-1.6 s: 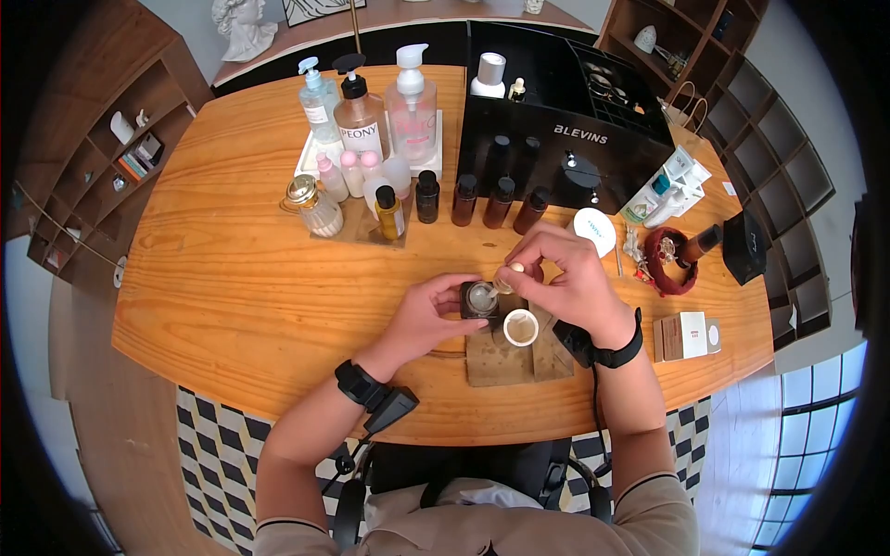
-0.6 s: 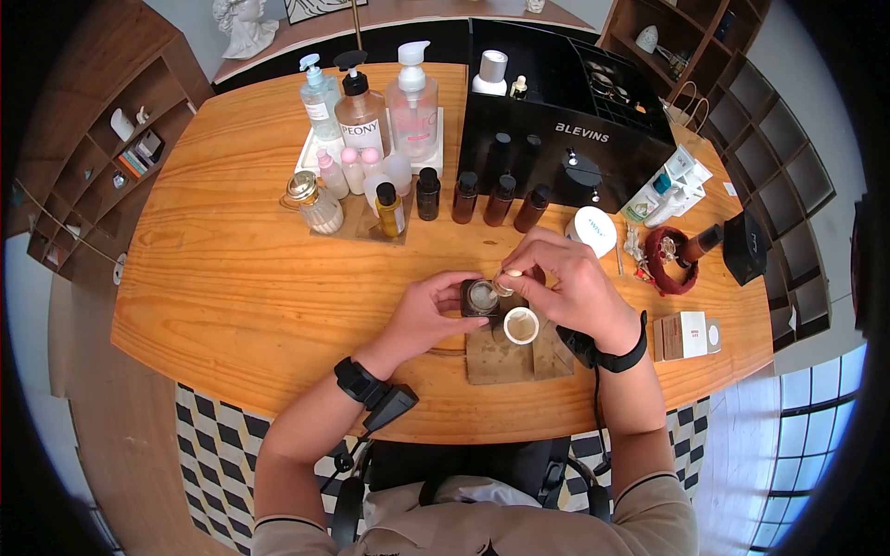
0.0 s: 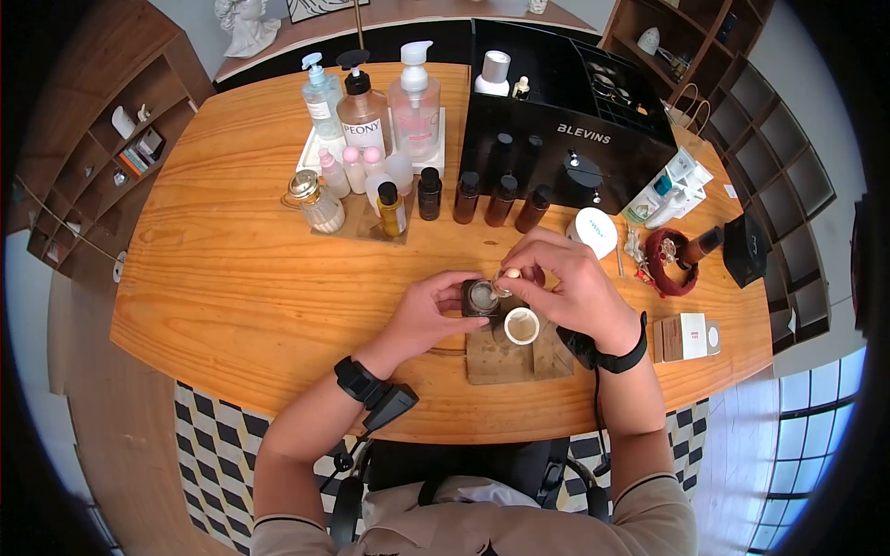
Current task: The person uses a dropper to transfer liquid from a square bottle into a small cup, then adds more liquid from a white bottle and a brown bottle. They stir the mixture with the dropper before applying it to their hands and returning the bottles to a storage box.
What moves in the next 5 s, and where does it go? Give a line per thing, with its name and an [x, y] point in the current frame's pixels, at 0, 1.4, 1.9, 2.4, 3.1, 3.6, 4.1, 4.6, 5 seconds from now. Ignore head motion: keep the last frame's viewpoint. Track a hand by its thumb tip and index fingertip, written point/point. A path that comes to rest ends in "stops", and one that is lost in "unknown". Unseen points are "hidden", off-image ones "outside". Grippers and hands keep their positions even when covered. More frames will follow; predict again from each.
right hand: [504, 282]/[513, 273] [511, 266]/[518, 263] [499, 274]/[506, 269] [496, 279]/[503, 273] [496, 278]/[507, 268] [512, 267]/[522, 259] [514, 267]/[523, 262] [508, 282]/[520, 275] [507, 289]/[516, 281]

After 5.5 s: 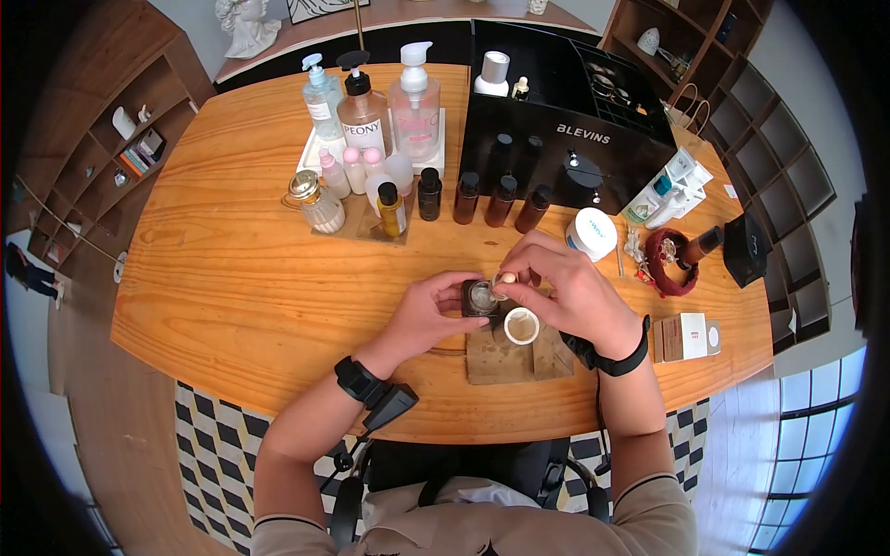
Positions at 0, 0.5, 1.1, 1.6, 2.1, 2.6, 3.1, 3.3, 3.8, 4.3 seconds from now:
glass dropper with gold collar and cream bulb: [499, 288] [502, 274] [509, 269] [498, 274] [491, 280] [493, 278] [508, 271] [511, 269] [511, 269] [497, 276]
right hand: [503, 290]/[513, 282] [505, 271]/[513, 265] [513, 263]/[520, 258] [501, 270]/[508, 266] [495, 277]/[503, 271] [495, 277]/[502, 266] [509, 268]/[521, 257] [511, 266]/[523, 257] [514, 264]/[523, 259] [500, 269]/[507, 267]

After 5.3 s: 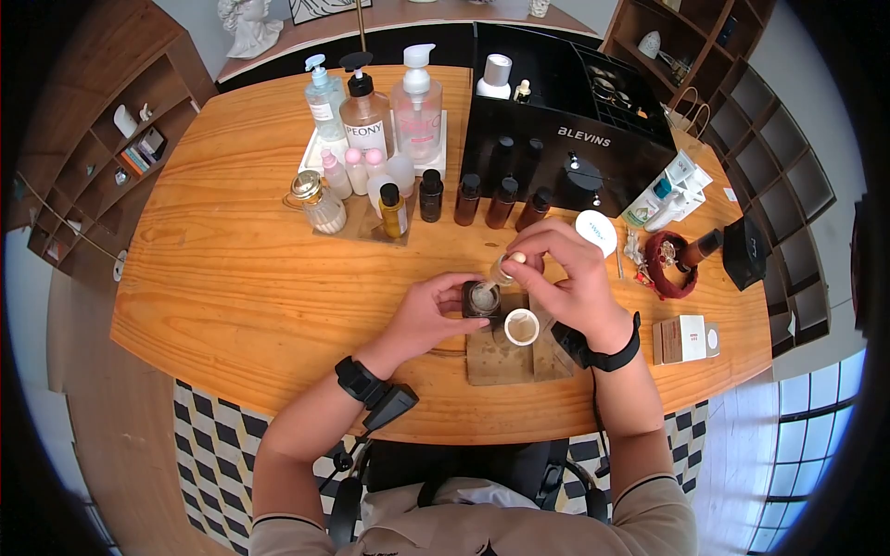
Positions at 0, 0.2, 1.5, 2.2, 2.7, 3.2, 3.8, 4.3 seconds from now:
glass dropper with gold collar and cream bulb: [505, 271] [516, 267] [496, 281] [488, 284] [506, 275] [506, 275] [507, 275] [492, 282]
right hand: [505, 268]/[515, 259] [516, 260]/[527, 252] [501, 276]/[505, 273] [491, 282]/[501, 274] [504, 271]/[517, 260] [506, 272]/[522, 267] [512, 268]/[518, 265] [497, 278]/[502, 275]

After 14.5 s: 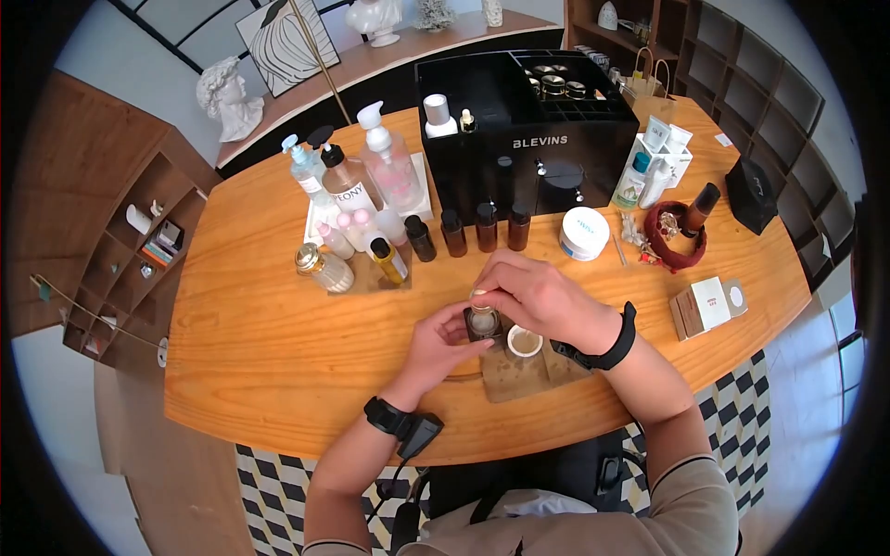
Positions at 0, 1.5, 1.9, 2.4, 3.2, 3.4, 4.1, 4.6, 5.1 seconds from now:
right hand: [481, 301]/[486, 293] [492, 300]/[497, 293] [492, 301]/[498, 294] [490, 308]/[501, 299] [492, 308]/[502, 298] [492, 307]/[503, 297] [494, 304]/[507, 299] [490, 307]/[500, 299] [488, 310]/[497, 298]

